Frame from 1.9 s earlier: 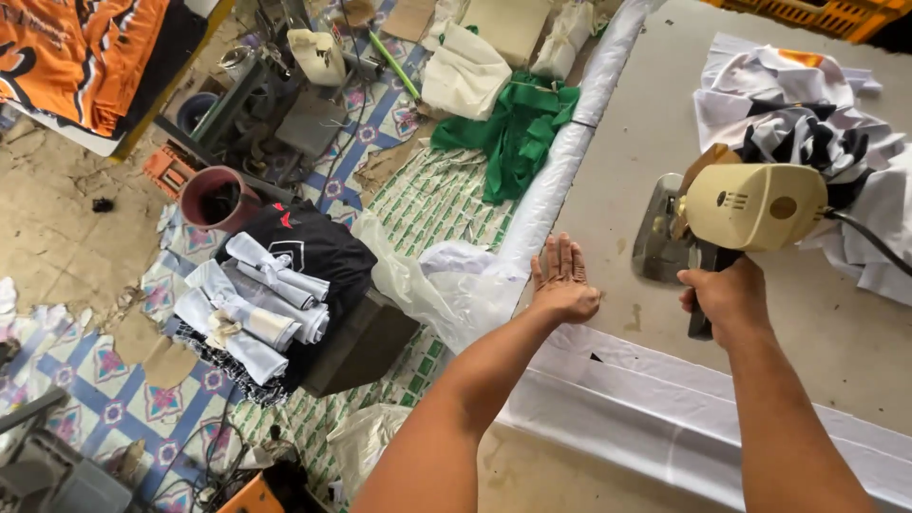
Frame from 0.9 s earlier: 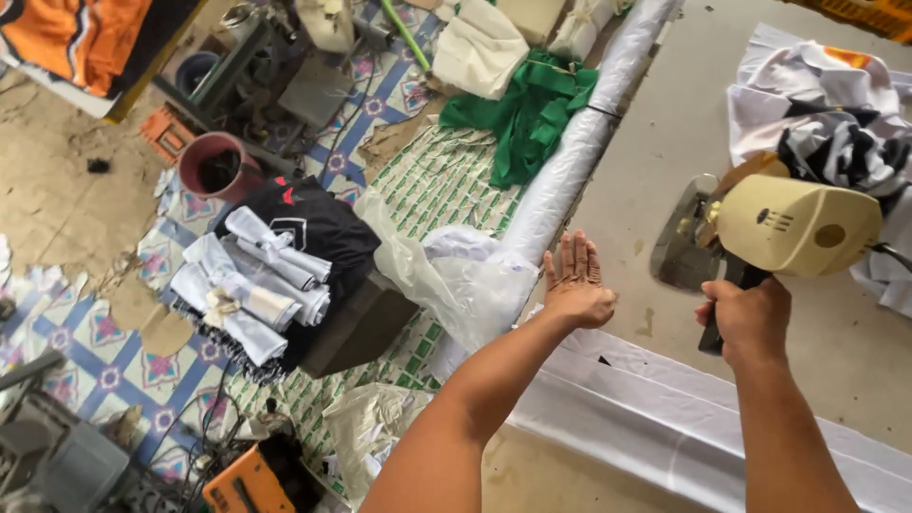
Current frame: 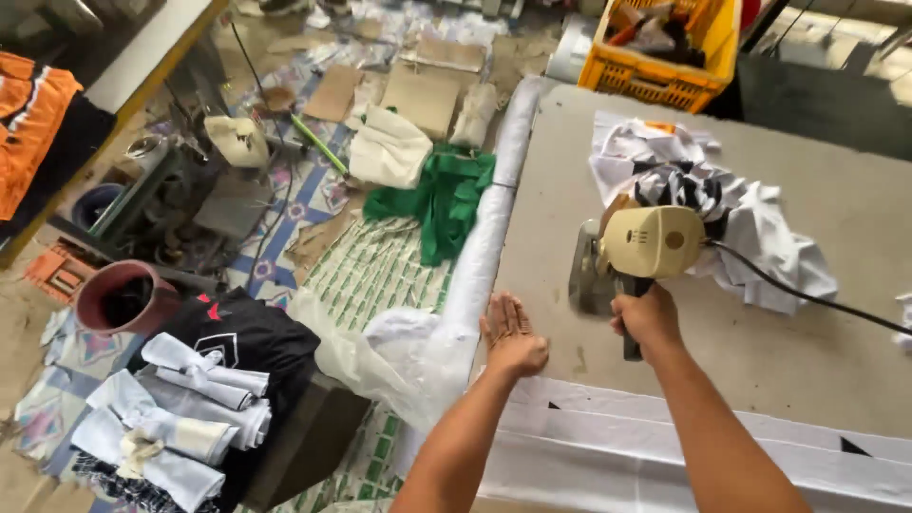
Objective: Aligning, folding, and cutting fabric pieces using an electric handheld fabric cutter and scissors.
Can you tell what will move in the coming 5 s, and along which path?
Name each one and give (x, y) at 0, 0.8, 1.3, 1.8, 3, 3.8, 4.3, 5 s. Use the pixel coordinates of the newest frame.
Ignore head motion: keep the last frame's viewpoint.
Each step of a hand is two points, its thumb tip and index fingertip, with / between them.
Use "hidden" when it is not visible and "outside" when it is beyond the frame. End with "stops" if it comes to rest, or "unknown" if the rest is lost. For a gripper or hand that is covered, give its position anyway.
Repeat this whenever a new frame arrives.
cream electric fabric cutter: (644, 245) outside outside outside outside outside (696, 443) (701, 389)
folded white fabric strip with black triangles: (670, 449) (670, 449) (670, 449) (670, 449) (670, 439) (659, 437) (661, 434) (785, 454)
left hand: (545, 340)/(515, 299) (501, 320)/(501, 294) (568, 494)/(574, 494) (592, 492)/(593, 502) (586, 486)/(588, 495) (583, 493)/(588, 498) (594, 494)/(587, 501) outside/(570, 468)
right hand: (616, 304)/(615, 302) outside outside outside outside outside (668, 480)/(675, 510) (732, 499)/(740, 479)

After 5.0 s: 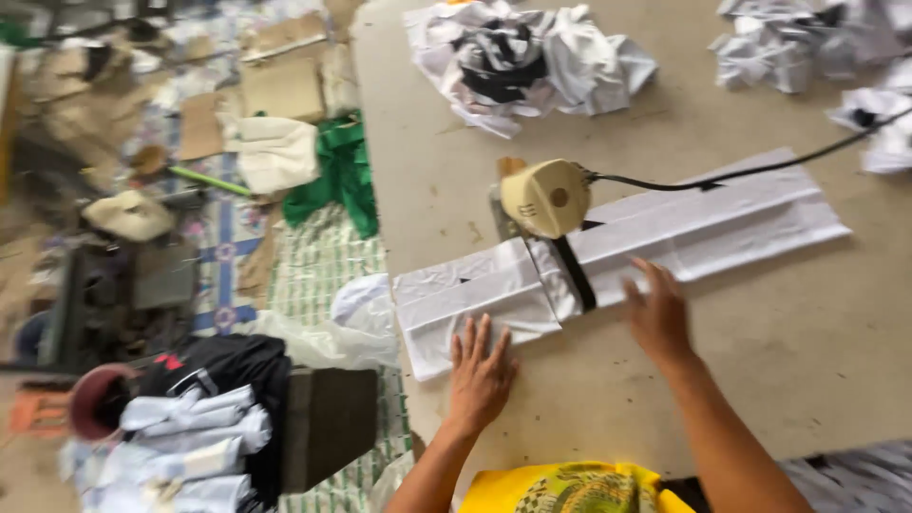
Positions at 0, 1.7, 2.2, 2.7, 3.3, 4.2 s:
small white fabric piece with black triangle: (475, 306) (469, 362) (491, 359) (649, 364) (666, 354) (831, 153)
left hand: (517, 365)/(505, 330) (516, 435)/(512, 388) (573, 398)/(576, 392) (621, 420)/(602, 399) (652, 417)/(652, 412) (516, 304)/(495, 297)

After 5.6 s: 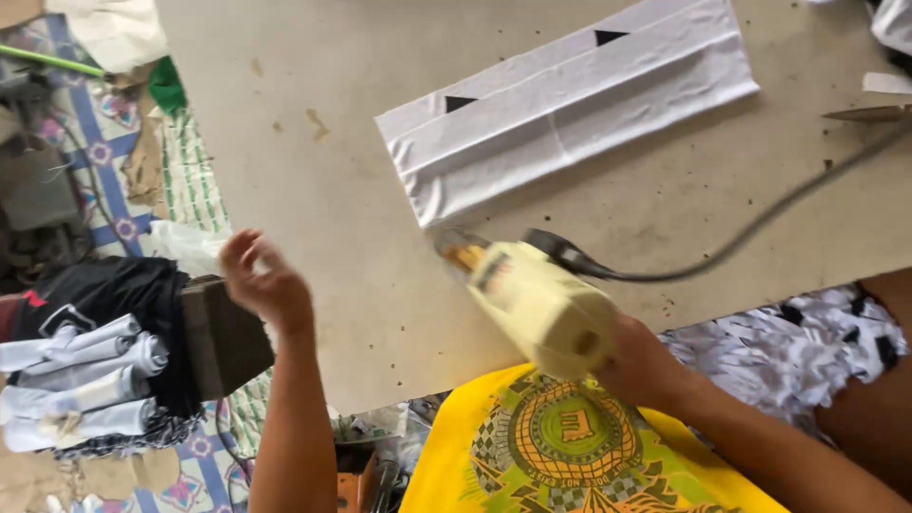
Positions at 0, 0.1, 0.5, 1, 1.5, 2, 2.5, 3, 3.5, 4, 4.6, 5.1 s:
cream electric fabric cutter: (536, 305) (583, 313) (683, 278) (678, 262) (656, 261) (659, 260) (671, 256) (672, 231) (658, 201) (636, 150) (586, 63) (573, 11)
folded white fabric strip with black triangles: (567, 111) (567, 111) (567, 111) (567, 111) (567, 111) (567, 111) (567, 111) (546, 112) (544, 112) (542, 112) (534, 106) (647, 76)
left hand: (264, 247)/(257, 236) (324, 226)/(322, 214) (532, 187)/(535, 179) (536, 179)/(537, 173) (536, 187)/(535, 179) (529, 185)/(527, 192) (530, 181)/(529, 181) (523, 188)/(525, 193) (530, 189)/(530, 193) (536, 190)/(535, 193) (535, 187)/(532, 197) (473, 160)/(472, 160)
right hand: (577, 342)/(555, 293) (605, 356)/(590, 305) (658, 349)/(694, 294) (650, 326)/(678, 285) (655, 313)/(697, 272) (641, 325)/(669, 279) (643, 324)/(677, 268) (652, 308)/(647, 292) (635, 276)/(672, 221) (616, 230)/(637, 207) (579, 153)/(589, 169) (571, 99)/(592, 92)

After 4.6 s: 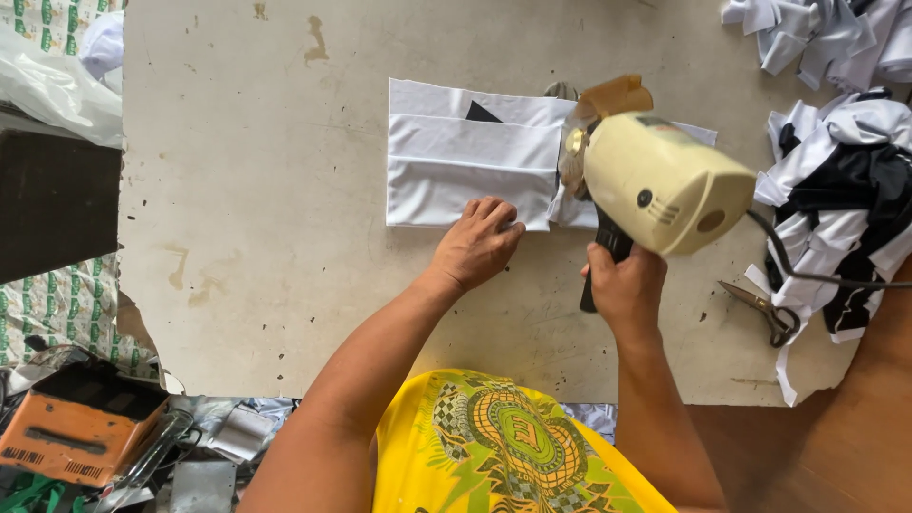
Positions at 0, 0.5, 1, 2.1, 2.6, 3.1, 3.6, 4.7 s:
cream electric fabric cutter: (653, 181) (650, 122) (614, 359) (613, 394) (614, 394) (612, 387) (620, 366) (638, 307)
folded white fabric strip with black triangles: (549, 160) (655, 197) (655, 197) (506, 222) (501, 221) (499, 221) (500, 220) (491, 214)
small white fabric piece with black triangle: hidden (419, 142) (418, 82) stops
left hand: (512, 233)/(506, 241) (469, 177)/(469, 176) (586, 141)/(604, 113) (527, 280)/(532, 266) (522, 286)/(526, 288) (520, 286)/(523, 289) (523, 287)/(522, 290) (533, 297)/(541, 291)
right hand: (588, 242)/(588, 260) (604, 189)/(620, 192) (593, 406)/(620, 393) (560, 433)/(621, 401) (562, 425)/(618, 400) (557, 425)/(614, 399) (564, 404)/(617, 374) (584, 346)/(623, 314)

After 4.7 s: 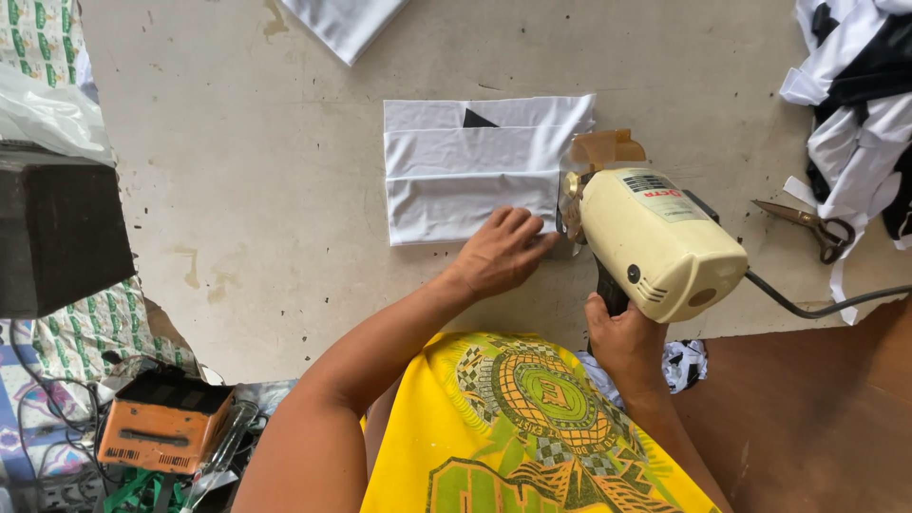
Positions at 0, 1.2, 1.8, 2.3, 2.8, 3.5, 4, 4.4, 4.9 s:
cream electric fabric cutter: (651, 241) (652, 154) (633, 109) (610, 189) (593, 191) (581, 200) outside outside outside
folded white fabric strip with black triangles: (482, 168) (471, 171) (419, 213) (404, 55) hidden hidden hidden hidden hidden
small white fabric piece with black triangle: (345, 23) (345, 23) (345, 23) outside hidden hidden hidden hidden hidden
narrow white fabric offcut: hidden (574, 222) (574, 222) (574, 222) (569, 272) hidden hidden hidden hidden
large black and white fabric sheet: (858, 114) (858, 114) (858, 114) (858, 114) (858, 114) (858, 114) (858, 114) (859, 119) (751, 98)
left hand: (542, 249)/(549, 241) (561, 270)/(561, 233) (414, 201)/(415, 196) (415, 41)/(416, 18) outside (610, 298)/(587, 286) (668, 27)/(654, 22) outside (604, 180)/(601, 179)
right hand: (596, 290)/(635, 251) (598, 205)/(607, 223) (610, 182)/(617, 190) (585, 261)/(590, 264) (597, 283)/(591, 267) (734, 342)/(748, 331) (784, 213)/(796, 202) outside (799, 251)/(784, 242)

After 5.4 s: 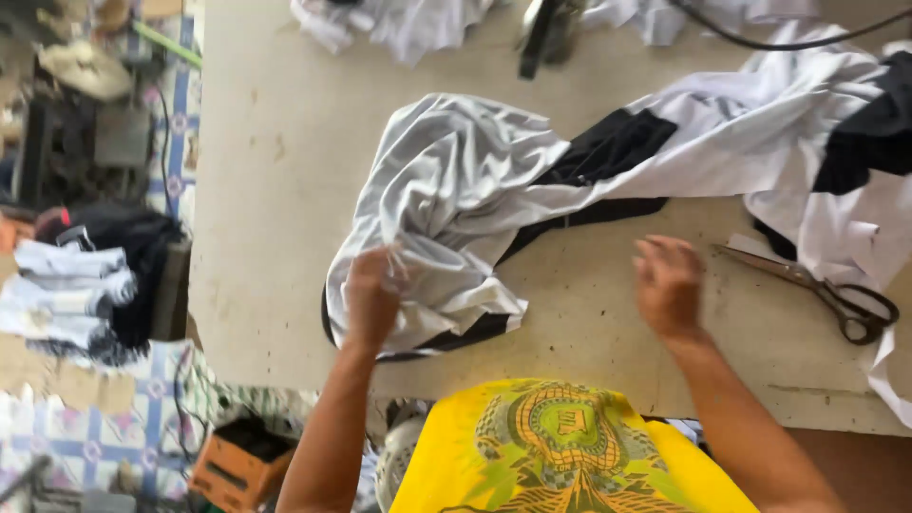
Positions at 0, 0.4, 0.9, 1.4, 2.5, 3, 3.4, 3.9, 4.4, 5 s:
large black and white fabric sheet: (556, 178) (447, 191) (268, 121) (462, 205) hidden (347, 134) (454, 206) (448, 199) (436, 209) (454, 206)
left hand: (396, 272)/(395, 254) (147, 264)/(119, 260) outside (306, 305)/(334, 299) unknown
right hand: (641, 258)/(640, 243) (588, 183)/(591, 179) unknown

